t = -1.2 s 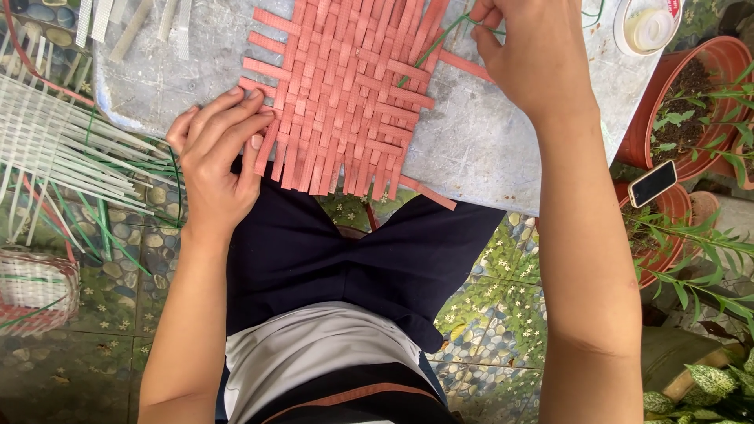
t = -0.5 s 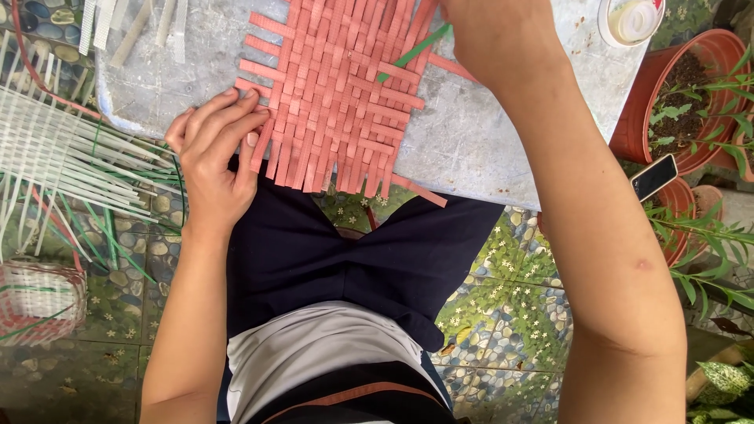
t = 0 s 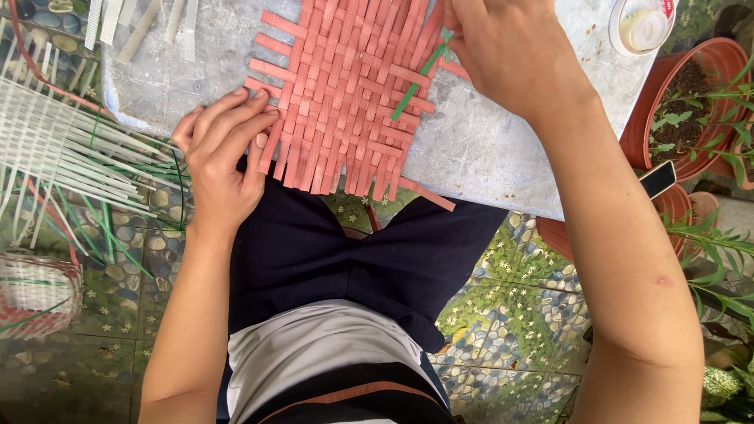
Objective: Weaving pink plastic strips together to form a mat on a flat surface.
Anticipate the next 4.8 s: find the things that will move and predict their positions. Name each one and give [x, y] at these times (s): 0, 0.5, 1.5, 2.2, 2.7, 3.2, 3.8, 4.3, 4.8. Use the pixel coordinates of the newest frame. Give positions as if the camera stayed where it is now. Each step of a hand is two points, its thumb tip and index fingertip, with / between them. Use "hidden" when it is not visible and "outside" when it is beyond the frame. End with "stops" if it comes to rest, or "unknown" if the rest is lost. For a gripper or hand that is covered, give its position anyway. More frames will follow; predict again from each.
green plastic strip: [434, 59] [479, 70] [564, 92] stops
left hand: [269, 130]/[277, 119] [274, 124]/[281, 115] [281, 161]/[294, 120] [275, 156]/[292, 126] [282, 150]/[284, 122] [330, 191]/[319, 148] [297, 171]/[255, 123] [287, 166]/[270, 135] [298, 154]/[305, 115]

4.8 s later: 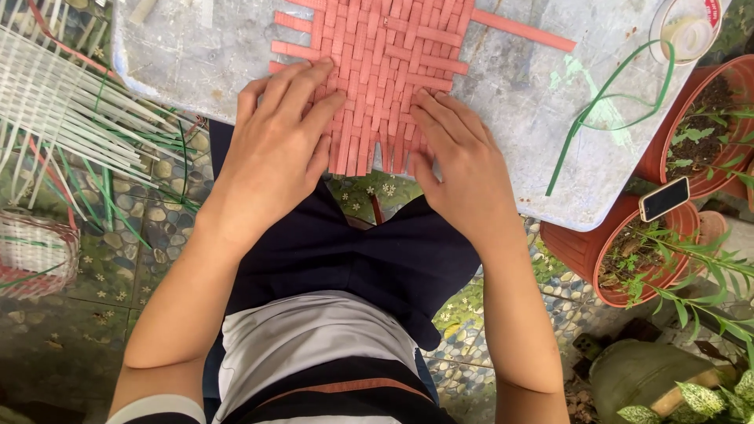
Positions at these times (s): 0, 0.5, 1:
left hand: [326, 138]/[338, 97] [334, 119]/[334, 92] [339, 117]/[335, 87]
right hand: [418, 157]/[413, 109] [411, 146]/[410, 107] [411, 133]/[411, 107]

